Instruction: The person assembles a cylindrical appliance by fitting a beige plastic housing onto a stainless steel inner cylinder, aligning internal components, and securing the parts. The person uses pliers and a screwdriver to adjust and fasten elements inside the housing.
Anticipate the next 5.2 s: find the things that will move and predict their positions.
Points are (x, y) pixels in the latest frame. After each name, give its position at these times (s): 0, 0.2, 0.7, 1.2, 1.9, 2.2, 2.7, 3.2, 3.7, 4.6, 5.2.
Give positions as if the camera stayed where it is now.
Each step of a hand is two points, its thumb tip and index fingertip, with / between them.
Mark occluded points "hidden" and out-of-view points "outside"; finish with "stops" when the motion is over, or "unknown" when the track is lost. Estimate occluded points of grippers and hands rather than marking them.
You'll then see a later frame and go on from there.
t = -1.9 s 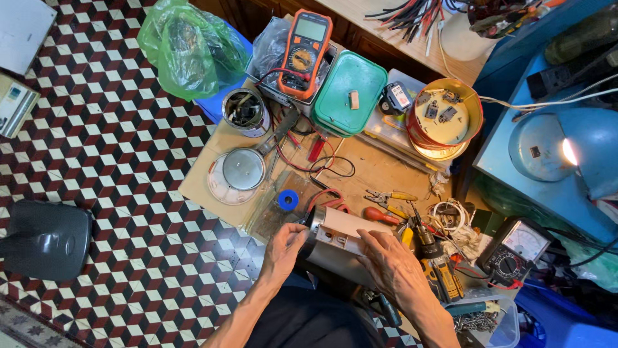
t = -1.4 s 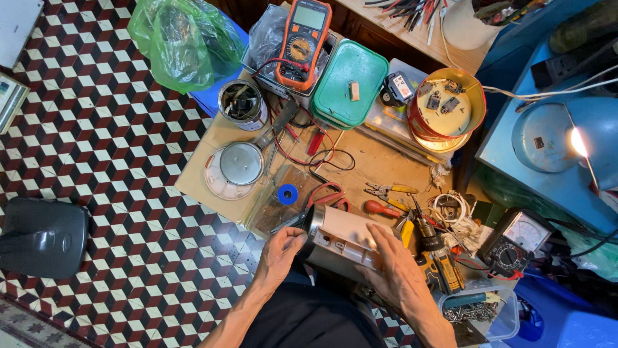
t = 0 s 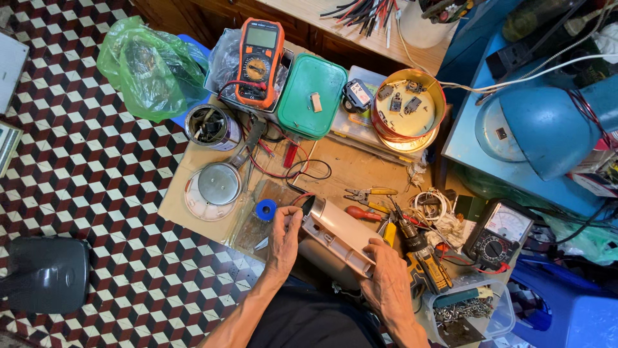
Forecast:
beige and steel kettle body: (337, 245) (334, 245) (331, 243) (336, 249) (326, 248) (331, 251) (336, 253) (335, 253) (329, 250) (334, 256) (331, 257)
left hand: (299, 213)/(299, 212) (301, 215)/(300, 214) (297, 219)/(297, 216) (299, 219)/(298, 216) (295, 221)/(293, 218) (297, 221)/(296, 217) (299, 222)/(297, 218) (298, 225)/(297, 221) (294, 226)/(294, 221) (292, 231)/(292, 226) (285, 244)/(286, 240)
right hand: (360, 274)/(367, 249) (363, 278)/(368, 251) (358, 275)/(368, 249) (414, 296)/(426, 278) (363, 311)/(362, 302) (354, 303)/(357, 302) (385, 312)/(381, 302) (374, 308)/(397, 289) (372, 315)/(405, 292) (371, 297)/(378, 276) (365, 302)/(368, 277)

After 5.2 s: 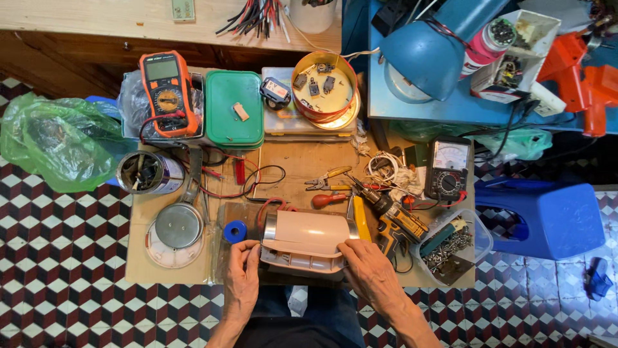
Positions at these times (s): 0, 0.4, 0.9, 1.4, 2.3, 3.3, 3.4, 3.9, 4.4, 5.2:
beige and steel kettle body: (306, 243) (307, 243) (308, 241) (306, 241) (312, 246) (319, 243) stops
yellow and black cordless drill: (396, 222) (396, 222) (396, 222) (396, 222) (396, 222) (396, 222) (396, 222) (396, 222) (398, 227) (484, 261)
left hand: (256, 248)/(256, 244) (255, 249)/(257, 245) (255, 245)/(258, 243) (255, 240)/(258, 238) (273, 237)/(274, 231) (283, 204)/(283, 201) (278, 200)/(279, 195) (206, 190)/(206, 186) (222, 188)/(220, 188) (239, 191)/(239, 189)
right hand: (347, 269)/(341, 244) (346, 272)/(341, 244) (347, 272)/(342, 243) (345, 264)/(342, 238) (348, 267)/(349, 231) (406, 233)/(398, 235) (406, 231)/(397, 236) (410, 246)/(415, 249) (385, 237)/(391, 239) (474, 249)/(470, 252)

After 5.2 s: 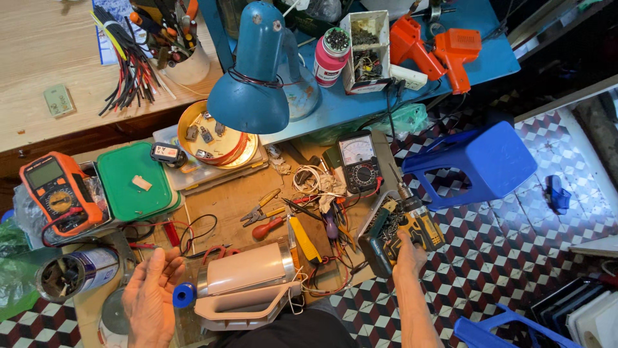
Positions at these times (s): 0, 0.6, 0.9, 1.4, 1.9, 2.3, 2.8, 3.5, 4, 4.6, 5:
yellow and black cordless drill: (413, 228) (393, 215) stops
purple-handled screwdriver: (328, 218) (328, 216) (326, 219) (338, 245) (296, 249) (296, 248) (288, 250) (285, 281) (332, 278) (344, 236) (341, 218)
left hand: (155, 257)/(160, 253) (216, 241)/(222, 239) (214, 229)/(224, 230) (212, 218)/(227, 219) (208, 218)/(224, 219) (207, 217)/(224, 219) (213, 223)/(224, 225) (242, 247)/(252, 239) (271, 242)/(286, 244) (251, 243)/(276, 243) (222, 305)/(199, 282)
right hand: (400, 221)/(400, 224) (325, 215)/(334, 210) (313, 218)/(329, 210) (347, 259)/(347, 246) (306, 261)/(305, 245) (305, 259)/(304, 243) (293, 262)/(291, 241) (254, 271)/(254, 256) (292, 259)/(293, 248) (296, 235)/(299, 230) (295, 220)/(293, 213)

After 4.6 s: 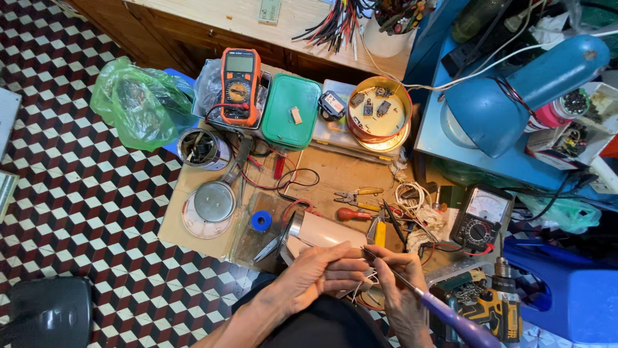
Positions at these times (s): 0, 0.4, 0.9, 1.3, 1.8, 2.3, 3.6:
beige and steel kettle body: (323, 244) (323, 244) (331, 245) (330, 245) (345, 241) (350, 250) (353, 256)
purple-handled screwdriver: (423, 296) (430, 277) (408, 273) (405, 284) (413, 292) (410, 294) (406, 269)
left hand: (341, 242)/(357, 255) (277, 269)/(269, 235) (307, 262)/(304, 214) (305, 246)/(307, 219) (326, 237)/(341, 209) (347, 229)/(367, 209) (350, 235)/(370, 215)
right hand: (381, 263)/(385, 259) (388, 249)/(387, 239) (374, 247)/(367, 236) (364, 251)/(362, 239) (380, 258)/(377, 247) (379, 253)/(377, 242) (374, 240)/(371, 236)

